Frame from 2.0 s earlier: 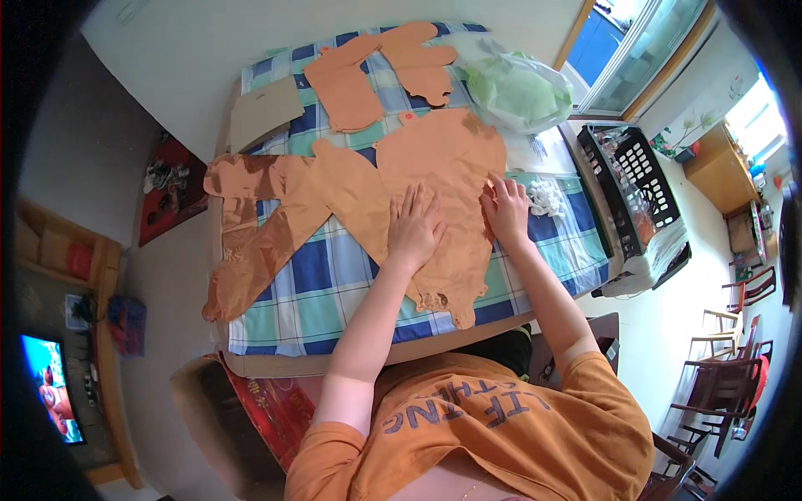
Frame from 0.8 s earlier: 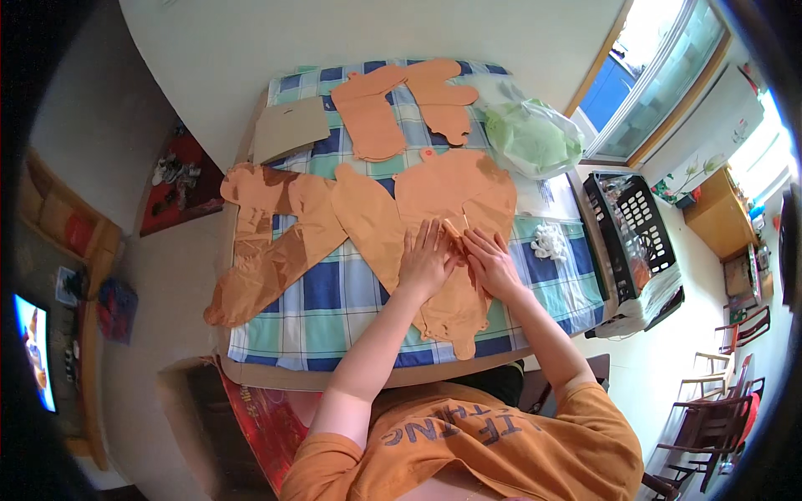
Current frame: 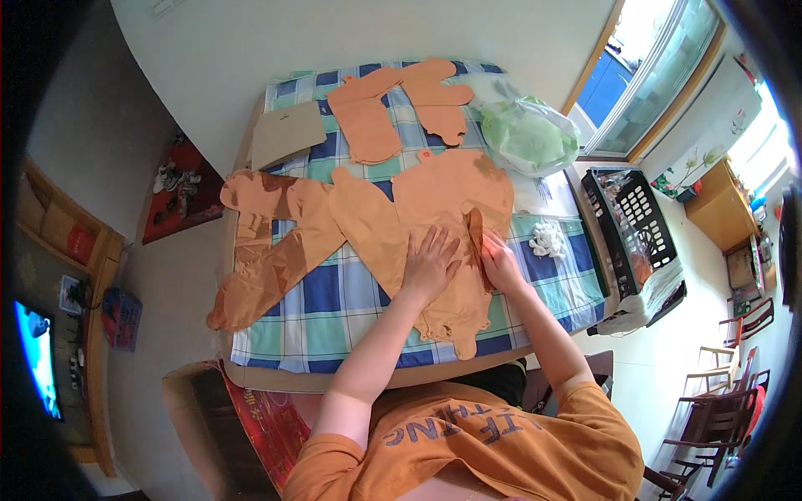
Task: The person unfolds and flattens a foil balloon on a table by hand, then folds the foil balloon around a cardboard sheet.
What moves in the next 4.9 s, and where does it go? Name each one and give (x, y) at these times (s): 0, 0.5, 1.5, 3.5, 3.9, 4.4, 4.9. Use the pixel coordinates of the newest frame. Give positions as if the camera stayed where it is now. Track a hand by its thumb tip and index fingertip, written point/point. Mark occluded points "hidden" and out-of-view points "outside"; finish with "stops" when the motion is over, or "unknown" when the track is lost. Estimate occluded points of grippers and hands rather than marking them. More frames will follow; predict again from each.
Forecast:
right hand: (481, 248)/(474, 231) (466, 263)/(463, 234) (488, 295)/(481, 277) (470, 207)/(470, 196) (461, 199)/(467, 191) (463, 208)/(467, 197) (460, 209)/(460, 194)

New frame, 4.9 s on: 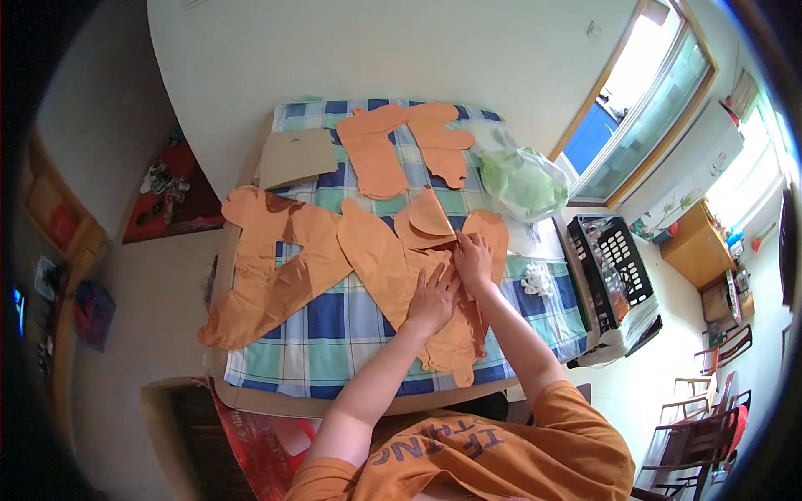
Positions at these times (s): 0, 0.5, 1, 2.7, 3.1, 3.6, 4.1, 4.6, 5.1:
left hand: (456, 295)/(457, 274) (453, 290)/(452, 269) (451, 234)/(456, 225) (450, 236)/(447, 235) (449, 229)/(447, 227) (443, 241)/(448, 230) (448, 239)/(453, 229) (450, 237)/(453, 230) (439, 245)/(440, 237)

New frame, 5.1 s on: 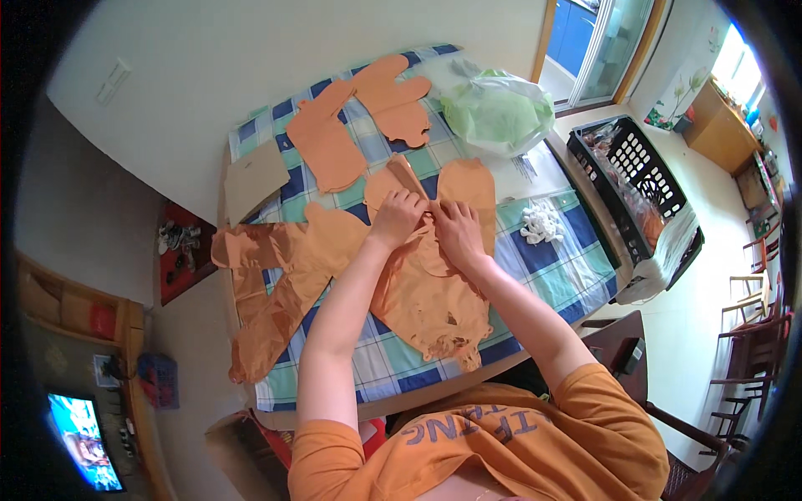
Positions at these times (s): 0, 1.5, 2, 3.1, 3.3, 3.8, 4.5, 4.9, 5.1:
rose-gold W-shaped foil balloon: (424, 254) (428, 255) (429, 254) (438, 246) (437, 245) (424, 254) (426, 250) (416, 256) (415, 257)
left hand: (422, 214)/(420, 207) (423, 196)/(423, 184) (411, 184)/(407, 166) unknown
right hand: (440, 224)/(435, 203) (441, 230)/(432, 205) (440, 230)/(431, 206) (490, 216)/(502, 180) (495, 214)/(508, 180) (456, 232)/(454, 213) (454, 229)/(441, 212) (450, 230)/(437, 214) (447, 231)/(436, 215)

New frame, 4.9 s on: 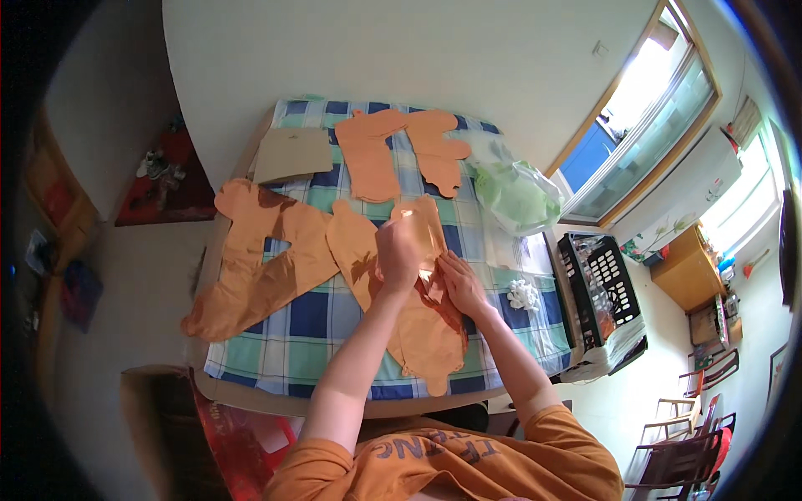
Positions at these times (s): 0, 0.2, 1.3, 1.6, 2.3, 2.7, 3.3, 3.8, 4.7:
rose-gold W-shaped foil balloon: (414, 286) (410, 286) (411, 294) (413, 292) (410, 293) (407, 293) (409, 295) (399, 294) (422, 291)
left hand: (409, 239)/(408, 225) (436, 270)/(438, 252) (436, 286)/(437, 270) (436, 284)/(436, 267) (432, 274)/(435, 256) (434, 254)/(442, 242) (417, 219)/(419, 206) (335, 275)/(334, 264) (418, 274)/(415, 257)
right hand: (447, 275)/(441, 257) (445, 274)/(440, 258) (471, 333)/(452, 318) (486, 364)/(464, 350) (440, 272)/(439, 252) (437, 272)/(437, 254) (434, 274)/(435, 257) (433, 266)/(435, 249) (435, 269)/(438, 251)

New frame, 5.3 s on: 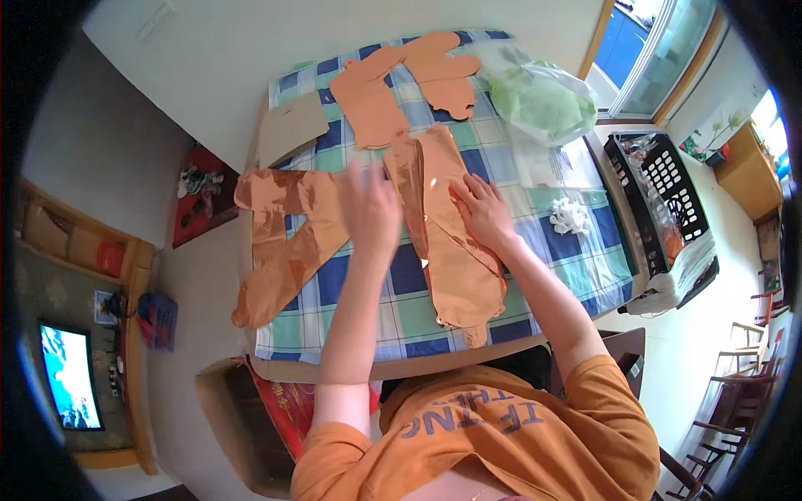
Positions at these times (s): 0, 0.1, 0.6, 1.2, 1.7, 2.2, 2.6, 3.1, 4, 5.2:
rose-gold W-shaped foil balloon: (449, 228) (447, 229) (440, 232) (434, 233) (440, 235) (433, 236) (435, 232) (438, 233) (451, 229) (449, 233)
left hand: (401, 191)/(392, 171) (453, 218)/(455, 201) (370, 192)/(353, 167) (415, 163)/(397, 160) (442, 170)/(436, 158) (433, 186)/(431, 165) (358, 221)/(364, 218) (371, 223)/(382, 215) (436, 215)/(421, 189) (435, 230)/(418, 201)
right hand: (462, 202)/(459, 183) (459, 204)/(456, 184) (459, 204)/(455, 187) (458, 206)/(454, 188) (461, 206)/(456, 186) (459, 210)/(448, 190) (461, 208)/(451, 188) (462, 207)/(452, 188) (462, 208)/(459, 194) (444, 198)/(444, 173)

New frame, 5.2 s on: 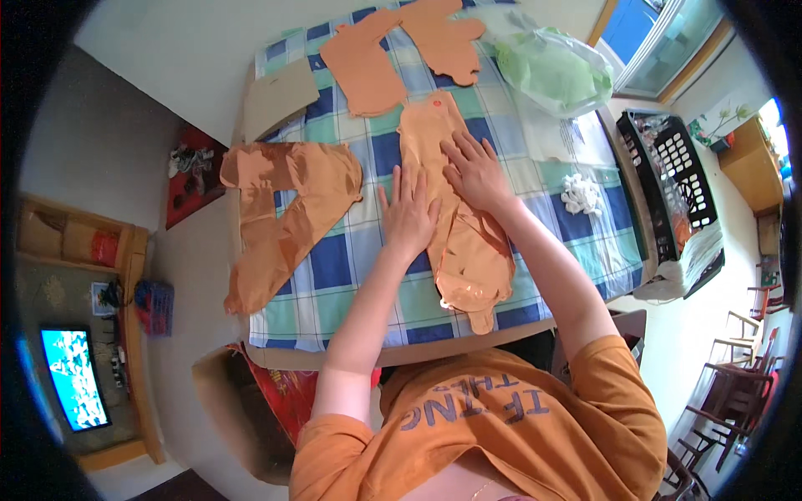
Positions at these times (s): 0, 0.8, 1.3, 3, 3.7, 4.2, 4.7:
left hand: (437, 204)/(419, 173) (419, 244)/(416, 218) (433, 195)/(410, 163) (452, 195)/(438, 163) stops
right hand: (448, 169)/(447, 143) (445, 169)/(445, 141) (443, 170)/(443, 141) (455, 163)/(450, 137) (468, 175)/(463, 188) (504, 310)/(497, 302) (499, 321)/(484, 301)

